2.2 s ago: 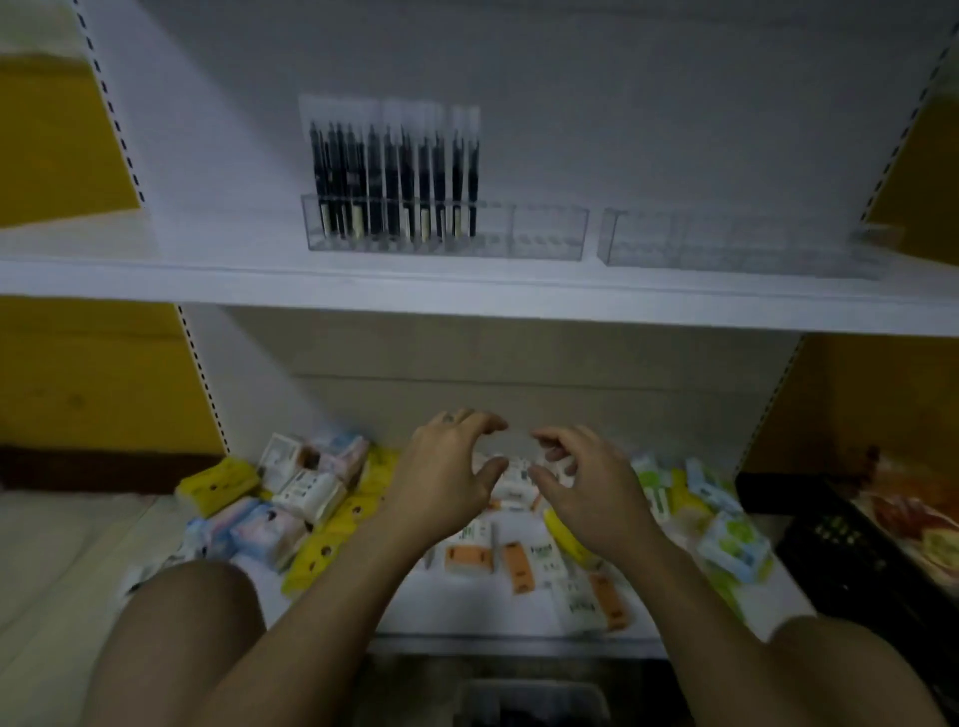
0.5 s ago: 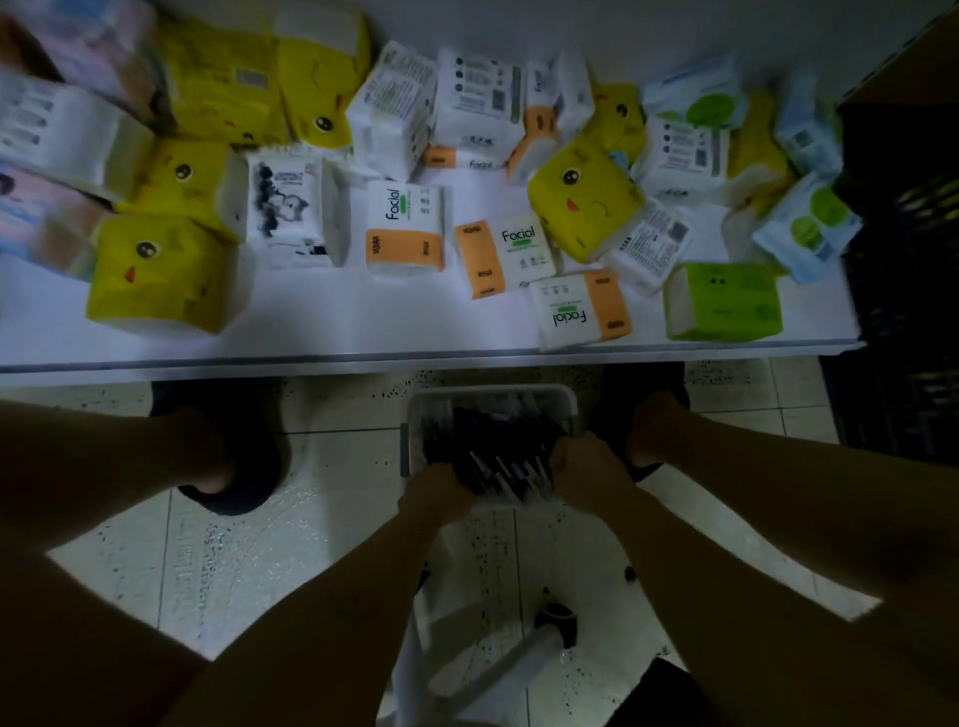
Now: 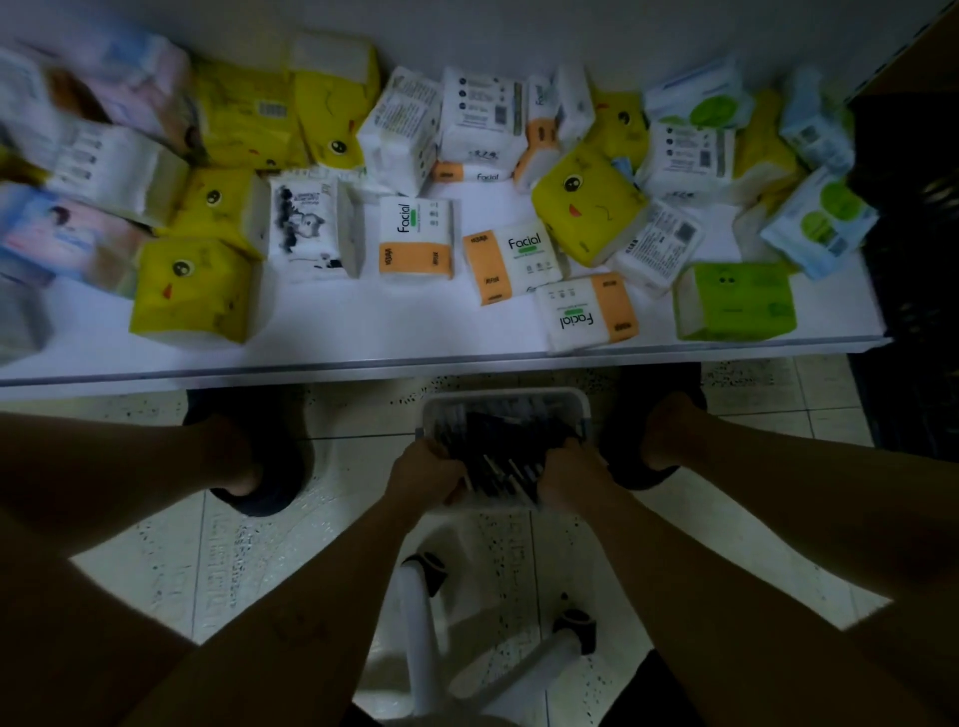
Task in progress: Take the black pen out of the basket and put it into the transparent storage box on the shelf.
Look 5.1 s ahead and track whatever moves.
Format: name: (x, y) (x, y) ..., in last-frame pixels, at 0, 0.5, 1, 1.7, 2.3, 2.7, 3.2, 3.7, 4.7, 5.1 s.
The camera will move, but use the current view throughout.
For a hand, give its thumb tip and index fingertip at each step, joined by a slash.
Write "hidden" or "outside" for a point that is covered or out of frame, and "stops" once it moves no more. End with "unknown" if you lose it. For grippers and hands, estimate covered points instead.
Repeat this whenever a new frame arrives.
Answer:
black pen with clear cap: hidden hidden hidden (464, 396) (360, 173) hidden hidden hidden hidden hidden
black pen with clear cap: hidden hidden hidden (547, 380) (499, 155) hidden hidden hidden hidden hidden
left hand: (459, 473)/(458, 476) (456, 476)/(455, 464) (453, 476)/(441, 446) (469, 381)/(478, 400) (390, 119)/(400, 111) unknown
right hand: (544, 479)/(553, 476) (544, 477)/(555, 490) (554, 457)/(565, 449) (535, 390)/(531, 413) (468, 95)/(453, 64) unknown

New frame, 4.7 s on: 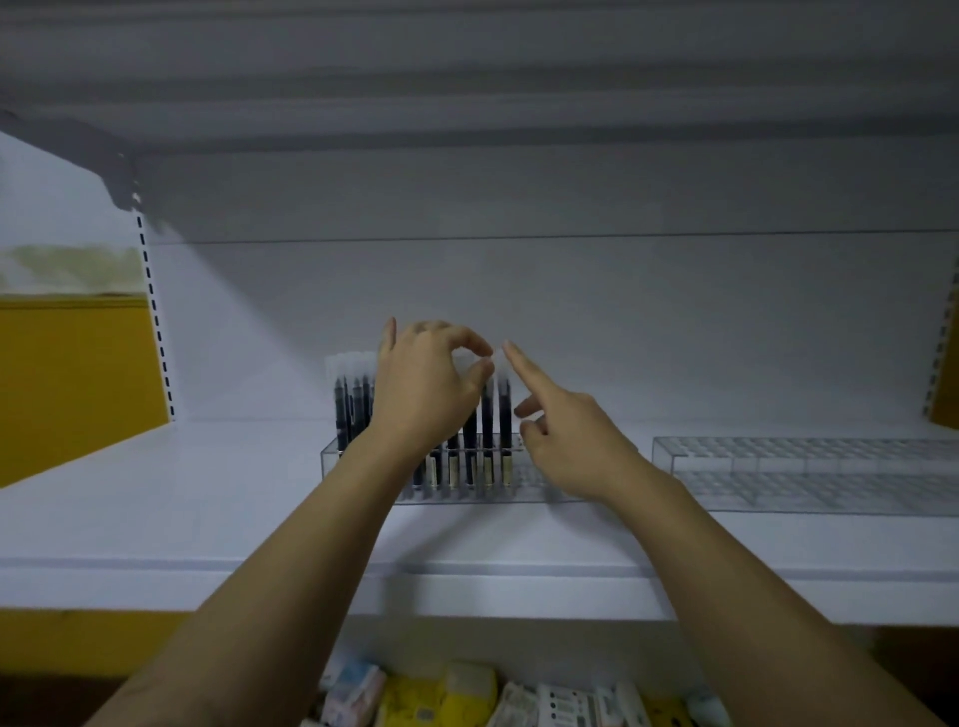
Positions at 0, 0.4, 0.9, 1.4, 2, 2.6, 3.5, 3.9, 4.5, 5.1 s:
left hand: (492, 350)/(490, 340) (506, 417)/(505, 369) (558, 613)/(556, 564) outside outside outside outside outside outside outside
right hand: (519, 420)/(505, 332) (554, 428)/(534, 361) (591, 616)/(580, 550) outside outside outside outside outside outside outside

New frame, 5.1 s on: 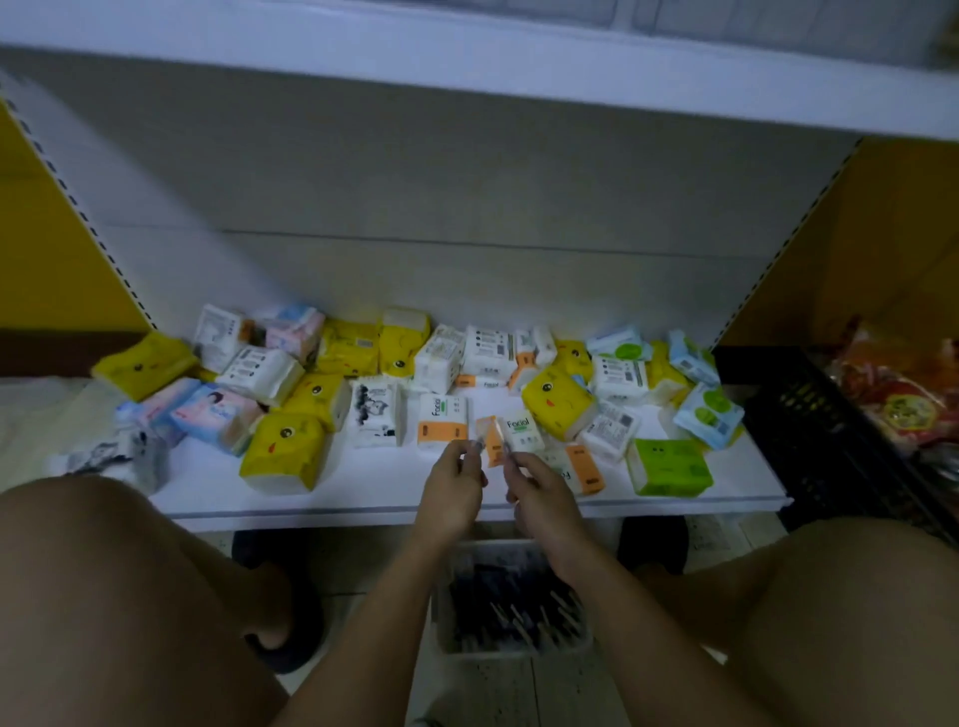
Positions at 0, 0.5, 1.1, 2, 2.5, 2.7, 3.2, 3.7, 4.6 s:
black pen with clear cap: (474, 465) (473, 348) (503, 82) outside outside outside outside outside hidden
black pen with clear cap: (512, 457) (509, 355) (564, 79) outside outside stops
left hand: (475, 444)/(487, 453) (476, 322)/(498, 322) outside outside outside outside outside outside (524, 340)/(520, 297)
right hand: (510, 463)/(495, 457) (509, 337)/(489, 326) outside outside outside outside outside outside (532, 363)/(541, 313)

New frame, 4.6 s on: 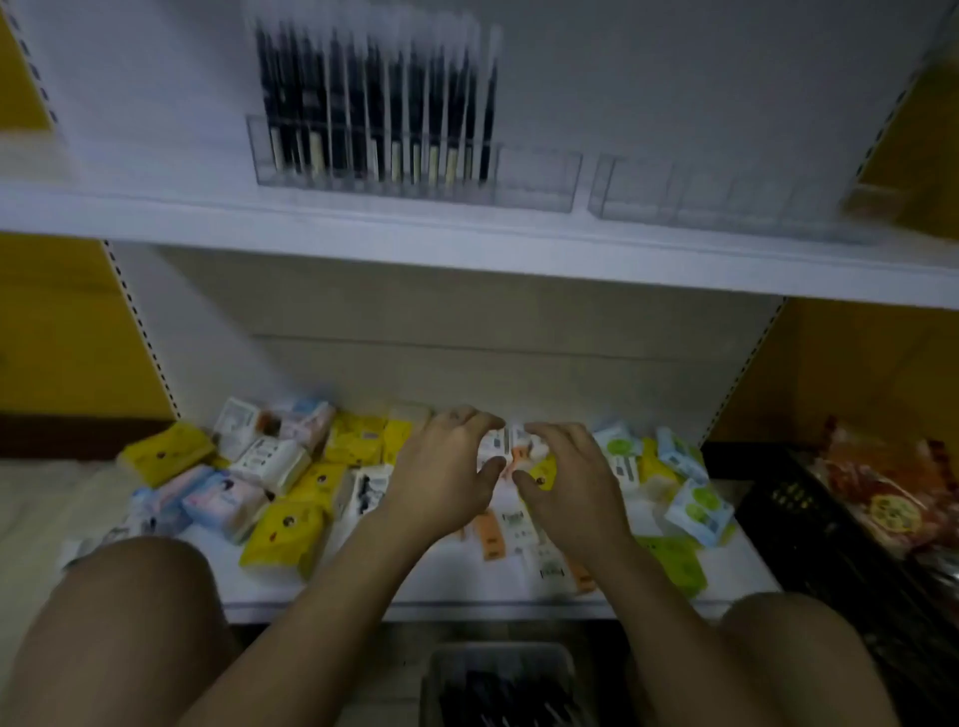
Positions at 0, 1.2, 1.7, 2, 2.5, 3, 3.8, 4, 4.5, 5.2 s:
black pen with clear cap: hidden hidden hidden hidden hidden (475, 674) (456, 519) (462, 468) (481, 317) (491, 37)
black pen with clear cap: hidden hidden hidden hidden hidden (528, 668) (494, 525) (499, 482) (519, 353) (551, 43)
left hand: (508, 449)/(506, 412) outside outside outside (484, 715)/outside (471, 680)/(477, 697) (461, 507)/(466, 521) (468, 458)/(476, 474) (487, 314)/(507, 313) outside
right hand: (516, 468)/(524, 425) (561, 702)/(554, 703) outside outside outside (538, 672)/(537, 690) (498, 534)/(486, 542) (497, 487)/(484, 468) (506, 334)/(495, 326) outside

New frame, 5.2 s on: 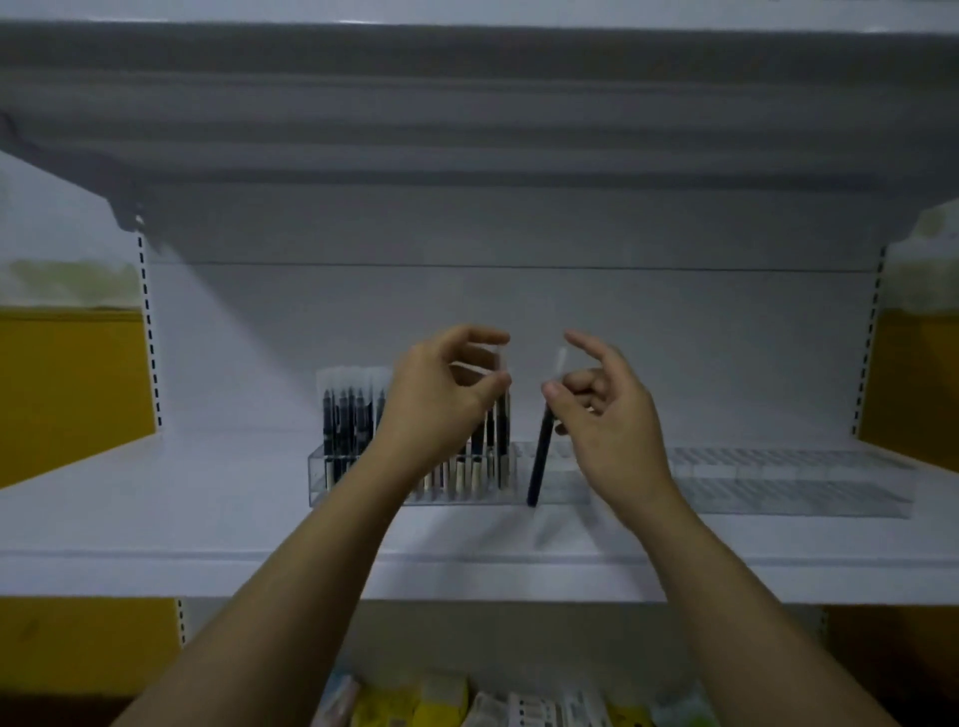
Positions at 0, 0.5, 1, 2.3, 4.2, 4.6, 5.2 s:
black pen with clear cap: (501, 420) (497, 380) (491, 401) hidden hidden hidden hidden
black pen with clear cap: (547, 427) (518, 390) (504, 428) (507, 421) stops
left hand: (509, 368)/(511, 335) (508, 336)/(510, 318) (496, 351)/(494, 345) (521, 586)/(515, 530) unknown
right hand: (548, 381)/(561, 334) (520, 347)/(525, 317) (510, 421)/(497, 352) (541, 587)/(551, 513) outside outside outside

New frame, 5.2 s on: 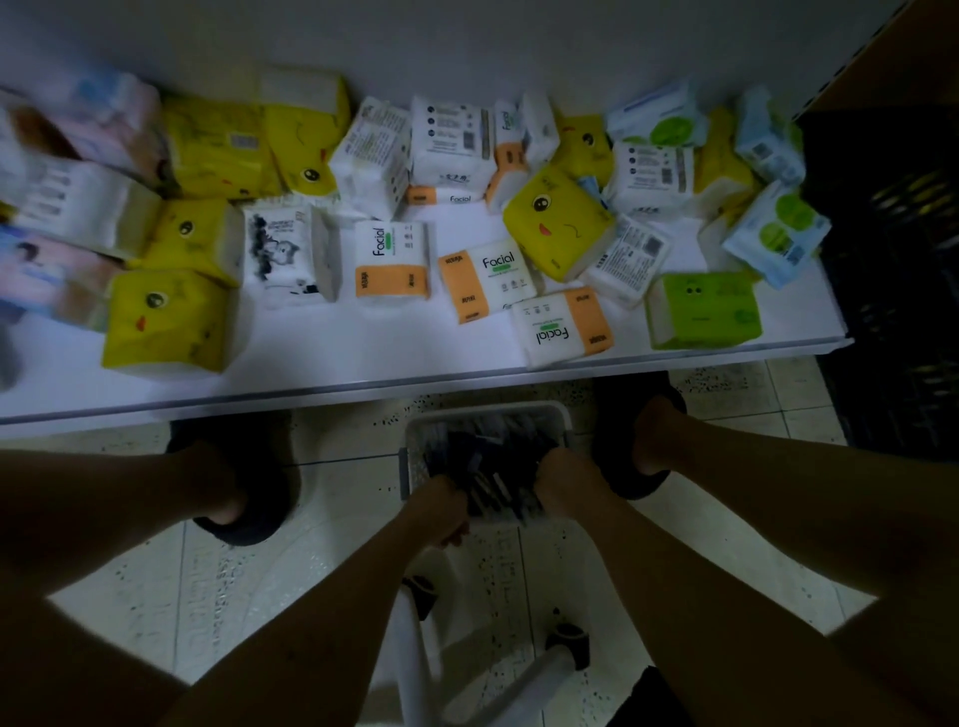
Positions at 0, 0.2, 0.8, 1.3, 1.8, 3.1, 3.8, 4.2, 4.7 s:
black pen with clear cap: hidden (456, 471) (453, 412) (305, 287) hidden hidden hidden hidden hidden
black pen with clear cap: hidden (535, 455) (512, 395) (429, 328) hidden hidden hidden hidden hidden
left hand: (463, 494)/(466, 502) (442, 487)/(449, 493) (447, 430)/(467, 440) (287, 274)/(350, 258) unknown
right hand: (545, 480)/(545, 478) (543, 482)/(539, 480) (525, 418)/(515, 444) (429, 322)/(382, 328) unknown

